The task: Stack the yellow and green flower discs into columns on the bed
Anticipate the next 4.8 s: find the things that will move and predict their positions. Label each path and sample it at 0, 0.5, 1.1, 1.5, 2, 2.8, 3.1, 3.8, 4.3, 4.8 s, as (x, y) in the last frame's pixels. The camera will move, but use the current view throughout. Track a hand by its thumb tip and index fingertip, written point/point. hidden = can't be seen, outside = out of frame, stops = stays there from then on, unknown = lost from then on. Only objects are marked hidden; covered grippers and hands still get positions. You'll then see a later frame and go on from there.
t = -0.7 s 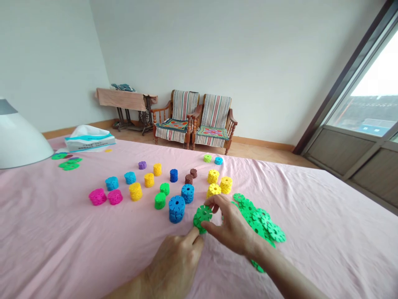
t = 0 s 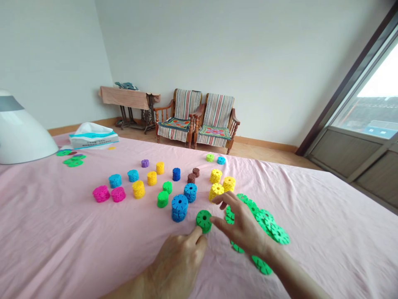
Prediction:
green flower disc: hidden (246, 216) (248, 215) (210, 209) (204, 217) (204, 217) (204, 217) (204, 217) hidden hidden
green flower disc: hidden hidden hidden hidden hidden (244, 211) (240, 213) (238, 214) (206, 213) (204, 217)
right hand: (215, 218)/(215, 207) (250, 224)/(240, 211) (247, 221)/(238, 209) (211, 220)/(210, 205) (207, 229)/(205, 213) (245, 217)/(234, 206) (242, 222)/(228, 207) (238, 222)/(231, 211) (207, 225)/(208, 210) (205, 229)/(206, 213)

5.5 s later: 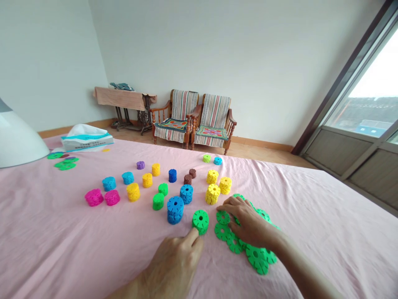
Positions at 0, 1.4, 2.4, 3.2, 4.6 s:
green flower disc: (223, 218) (219, 210) (200, 219) (200, 219) hidden
green flower disc: (222, 232) (222, 232) (222, 232) (219, 231) (204, 214)
left hand: (187, 260)/(197, 266) (185, 259)/(199, 262) (185, 257)/(201, 260) (188, 258)/(200, 263) (167, 207)/(179, 208)
right hand: (235, 223)/(217, 214) (223, 218)/(218, 209) (214, 228)/(209, 215) (224, 231)/(224, 229) (201, 224)/(204, 207)

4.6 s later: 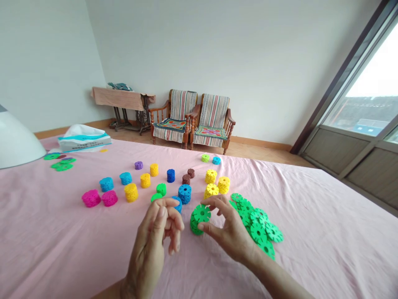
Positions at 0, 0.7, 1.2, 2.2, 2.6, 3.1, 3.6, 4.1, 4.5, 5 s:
green flower disc: hidden hidden (232, 207) (231, 211) (232, 211) (225, 208) (202, 213) (199, 217) stops
left hand: (164, 207)/(176, 208) (172, 208)/(180, 212) (207, 253)/(196, 271) (201, 256)/(198, 270) (201, 256)/(199, 270) (201, 256)/(199, 270) (200, 262)/(197, 277) (200, 264)/(196, 278) (199, 264)/(197, 275) (199, 262)/(196, 275)
right hand: (199, 224)/(202, 207) (198, 227)/(199, 209) (235, 212)/(231, 205) (233, 215)/(231, 209) (234, 215)/(232, 209) (228, 215)/(222, 209) (205, 223)/(205, 203) (203, 228)/(202, 205) (234, 200)/(231, 202) (262, 229)/(242, 219)

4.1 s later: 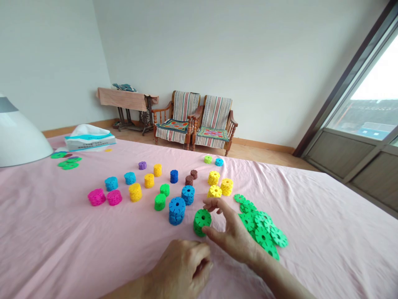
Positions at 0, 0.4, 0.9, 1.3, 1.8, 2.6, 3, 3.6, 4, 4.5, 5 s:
green flower disc: hidden hidden (248, 225) (241, 226) (239, 224) (235, 226) (235, 225) (225, 214) (206, 212) (204, 216) (202, 217)
right hand: (206, 229)/(205, 206) (238, 202)/(235, 204) (265, 232)/(246, 221) (254, 238)/(234, 223) (247, 233)/(235, 222) (244, 234)/(233, 223) (245, 237)/(228, 222) (231, 224)/(225, 214) (207, 222)/(207, 210) (203, 228)/(205, 214) (239, 216)/(234, 212)

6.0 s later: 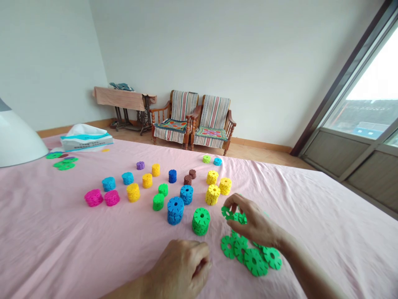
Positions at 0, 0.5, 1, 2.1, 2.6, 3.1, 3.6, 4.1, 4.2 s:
green flower disc: (229, 213) (204, 211) (202, 216) stops
green flower disc: (238, 197) (238, 197) (238, 197) (235, 202) (239, 206) (239, 203) (239, 203) (223, 214) (223, 214)
green flower disc: (229, 247) hidden hidden (227, 244) (243, 242) (243, 241) hidden hidden hidden
left hand: (201, 265)/(200, 277) (203, 263)/(200, 279) (204, 262)/(202, 278) (223, 291)/(235, 264) (244, 296)/(255, 269) (219, 282)/(230, 295) (228, 283)/(226, 291) (226, 291)/(225, 294) (226, 291)/(225, 295)
right hand: (233, 222)/(227, 213) (204, 220)/(205, 210) (200, 225)/(204, 213) (244, 208)/(239, 204) (243, 208)/(240, 201) (241, 212)/(238, 203) (238, 206)/(240, 202) (225, 208)/(225, 210) (225, 209)/(225, 210)

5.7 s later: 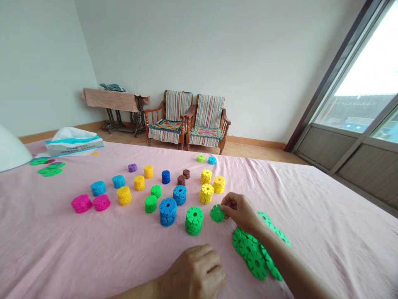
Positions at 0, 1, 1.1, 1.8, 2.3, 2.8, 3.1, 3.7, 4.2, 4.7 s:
green flower disc: hidden hidden hidden hidden (255, 215) (238, 206) (219, 210) (217, 214) stops
right hand: (222, 208)/(222, 209) (219, 224)/(214, 210) (218, 222)/(214, 210) (245, 209)/(242, 204) (255, 219)/(253, 213) (240, 211)/(235, 205) (222, 216)/(217, 206) (221, 221)/(216, 209) (245, 209)/(243, 205) (251, 216)/(248, 213)

